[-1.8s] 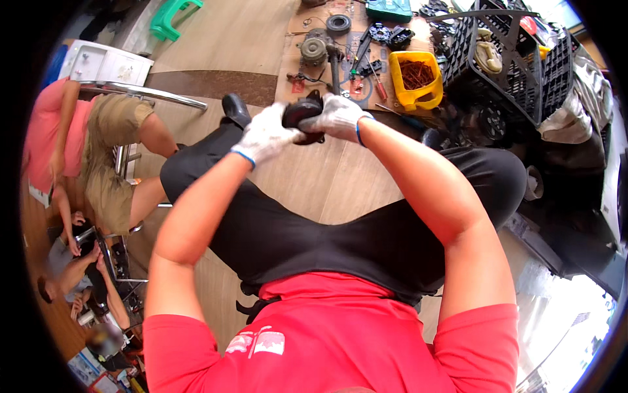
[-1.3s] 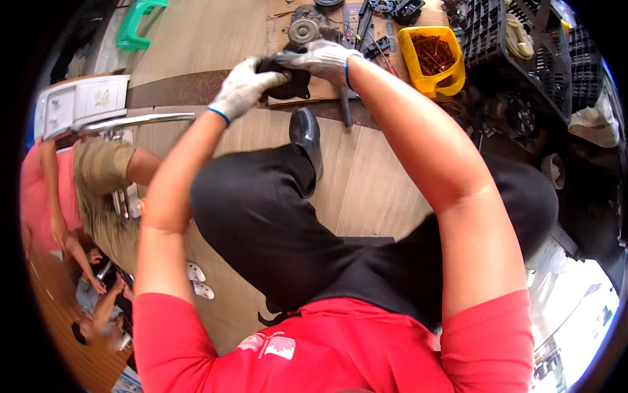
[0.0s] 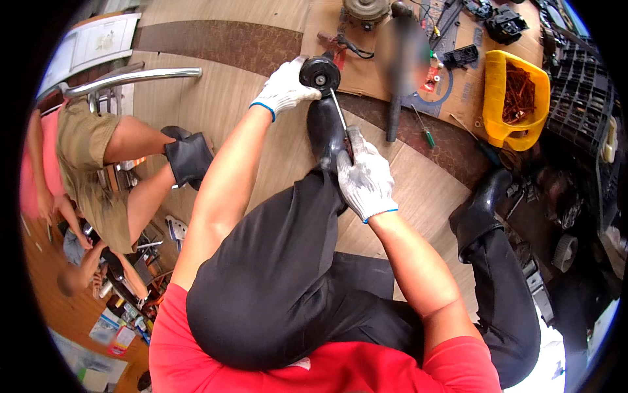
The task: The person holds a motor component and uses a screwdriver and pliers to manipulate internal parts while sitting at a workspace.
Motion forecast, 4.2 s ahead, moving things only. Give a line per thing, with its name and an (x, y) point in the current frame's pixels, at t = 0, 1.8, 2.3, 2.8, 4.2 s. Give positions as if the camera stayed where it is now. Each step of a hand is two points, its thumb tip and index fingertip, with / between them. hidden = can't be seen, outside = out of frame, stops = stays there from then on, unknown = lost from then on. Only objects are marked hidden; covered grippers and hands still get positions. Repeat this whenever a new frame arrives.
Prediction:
black round motor housing: (320, 76) hidden (328, 75) (328, 74) (343, 85)
red-handled screwdriver: (341, 116) (342, 109) (341, 109) (343, 110) (361, 119)
right hand: (345, 153)/(351, 135) (351, 136)/(355, 121) (348, 135)/(353, 119) (349, 134)/(354, 122) (359, 131)/(365, 116)

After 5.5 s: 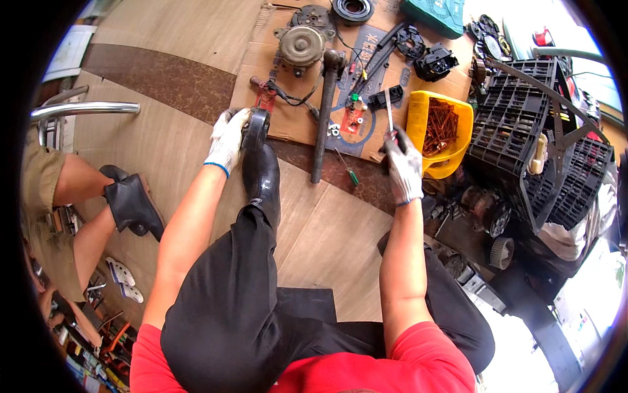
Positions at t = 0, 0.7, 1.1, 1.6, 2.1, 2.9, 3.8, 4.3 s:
black round motor housing: (258, 129) (288, 134) (312, 134) (373, 128) (403, 130) (535, 233) (495, 204) (494, 212)
red copper-wound motor armature: hidden (268, 123) (256, 131) (235, 141) (229, 140) hidden (100, 234) (106, 224)
red-handled screwdriver: (391, 120) (370, 123) stops
left hand: (246, 109)/(246, 108) (281, 126)/(274, 108) (230, 113)/(254, 100) (213, 116)/(241, 109) (213, 114)/(240, 110) unknown
right hand: (387, 140)/(389, 132) (287, 130)/(290, 117) (344, 131)/(310, 116) (410, 135)/(374, 108) (435, 147)/(409, 116) (541, 240)/(543, 224) (480, 222)/(478, 222) (479, 223)/(475, 229)

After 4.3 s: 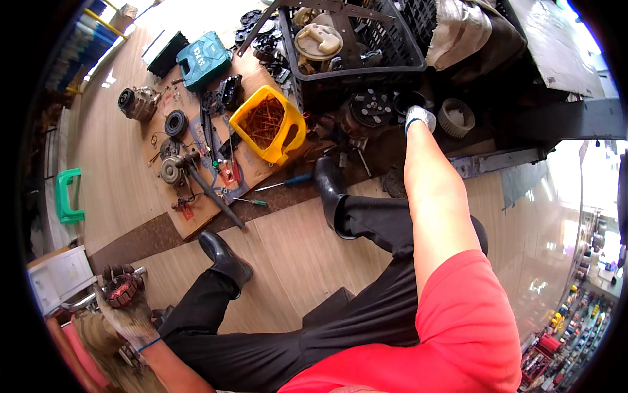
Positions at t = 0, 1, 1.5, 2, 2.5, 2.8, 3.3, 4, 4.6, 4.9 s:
red copper-wound motor armature: (122, 290) (121, 281) (136, 316) (160, 288) (195, 263) (193, 272) (190, 277) (195, 274) (199, 265) (199, 263)
left hand: (95, 285)/(105, 266) (94, 292)/(101, 269) (101, 319)/(105, 292) (130, 282)/(144, 259) (175, 264)/(185, 251) (171, 266)/(182, 252) (172, 267)/(185, 254) (170, 265)/(187, 252) stops
right hand: (409, 125)/(413, 132) (422, 45)/(434, 63) (154, 254)/(163, 226) (189, 307)/(159, 268) (193, 276)/(200, 269) (200, 285)/(199, 277) (205, 301)/(197, 291) (203, 281)/(193, 269) (200, 266)/(199, 262) (200, 263)/(199, 261)

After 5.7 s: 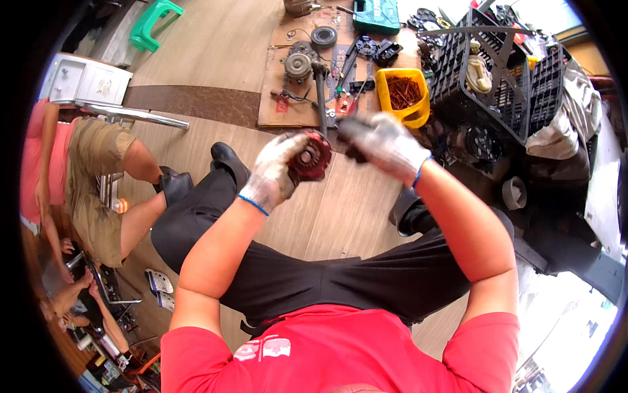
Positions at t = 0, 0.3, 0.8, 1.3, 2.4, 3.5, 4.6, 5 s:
red copper-wound motor armature: (310, 156) (275, 125) (341, 169) (337, 170) (248, 118) (274, 125) (307, 163) (316, 173)
yellow-handled pliers: (418, 145) (418, 145) (418, 145) (418, 145) hidden (346, 112) (313, 102) (331, 110)
left hand: (301, 133)/(314, 133) (248, 104)/(290, 100) (324, 141)/(343, 144) (329, 147)/(336, 146) (210, 111)/(246, 101) (224, 118)/(273, 103) (288, 140)/(309, 131) (302, 160)/(322, 142)
right hand: (347, 126)/(345, 128) (400, 67)/(389, 70) (334, 96)/(352, 98) (325, 113)/(341, 106) (415, 149)/(416, 152) (375, 127)/(355, 119) (345, 112)/(323, 111) (332, 130)/(309, 126)

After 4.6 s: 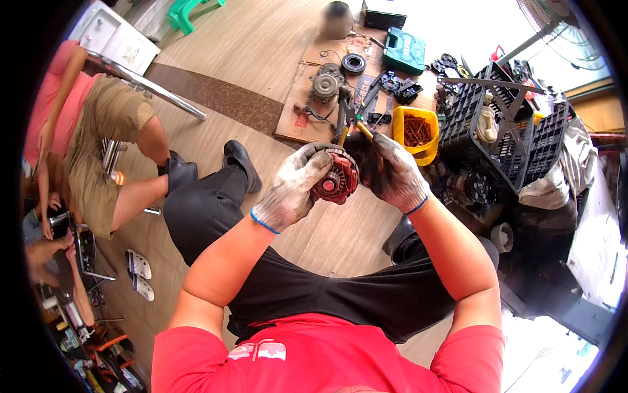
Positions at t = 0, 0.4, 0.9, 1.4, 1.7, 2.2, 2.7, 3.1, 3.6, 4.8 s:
red copper-wound motor armature: (335, 177) (344, 187) (323, 165) (321, 166) (322, 168) (324, 166) (313, 155) (299, 146) (302, 147) (310, 152)
yellow-handled pliers: (350, 124) (363, 134) (400, 114) (370, 137) (361, 149) (365, 150) (370, 155) (347, 190) stops
left hand: (324, 152)/(340, 149) (337, 172)/(350, 161) (284, 132)/(322, 140) (286, 133)/(317, 140) (296, 137)/(321, 142) (283, 131)/(325, 142) (268, 130)/(312, 133) (258, 128)/(302, 129) (264, 129)/(299, 128) (269, 130)/(301, 129)
right hand: (377, 139)/(356, 134) (363, 152)/(341, 144) (386, 124)/(375, 123) (355, 151)/(352, 152) (348, 162)/(343, 161) (357, 156)/(351, 162) (362, 163)/(357, 169) (339, 201)/(340, 208) stops

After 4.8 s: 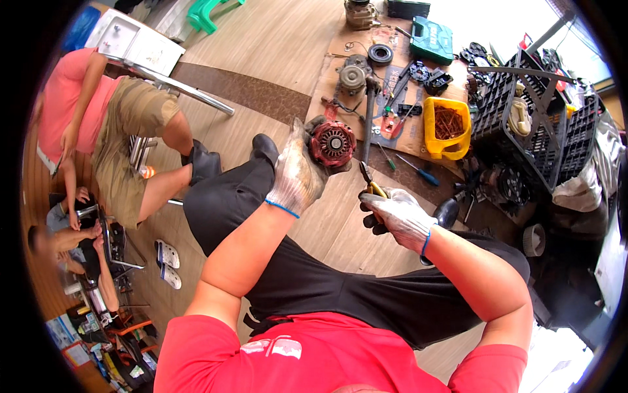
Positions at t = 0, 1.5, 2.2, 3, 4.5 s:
red copper-wound motor armature: (333, 143) (335, 149) (335, 151) (338, 153) (359, 158)
yellow-handled pliers: (372, 184) (372, 186) (371, 186) (383, 174) (406, 145)
left hand: (289, 122)/(323, 121) (288, 121)/(327, 121) (292, 121)/(330, 124) (300, 121)/(339, 128) (361, 177)/(356, 132)
right hand: (362, 196)/(366, 205) (364, 197)/(365, 206) (363, 198)/(364, 207) (373, 184)/(372, 192) (385, 163)/(381, 154)

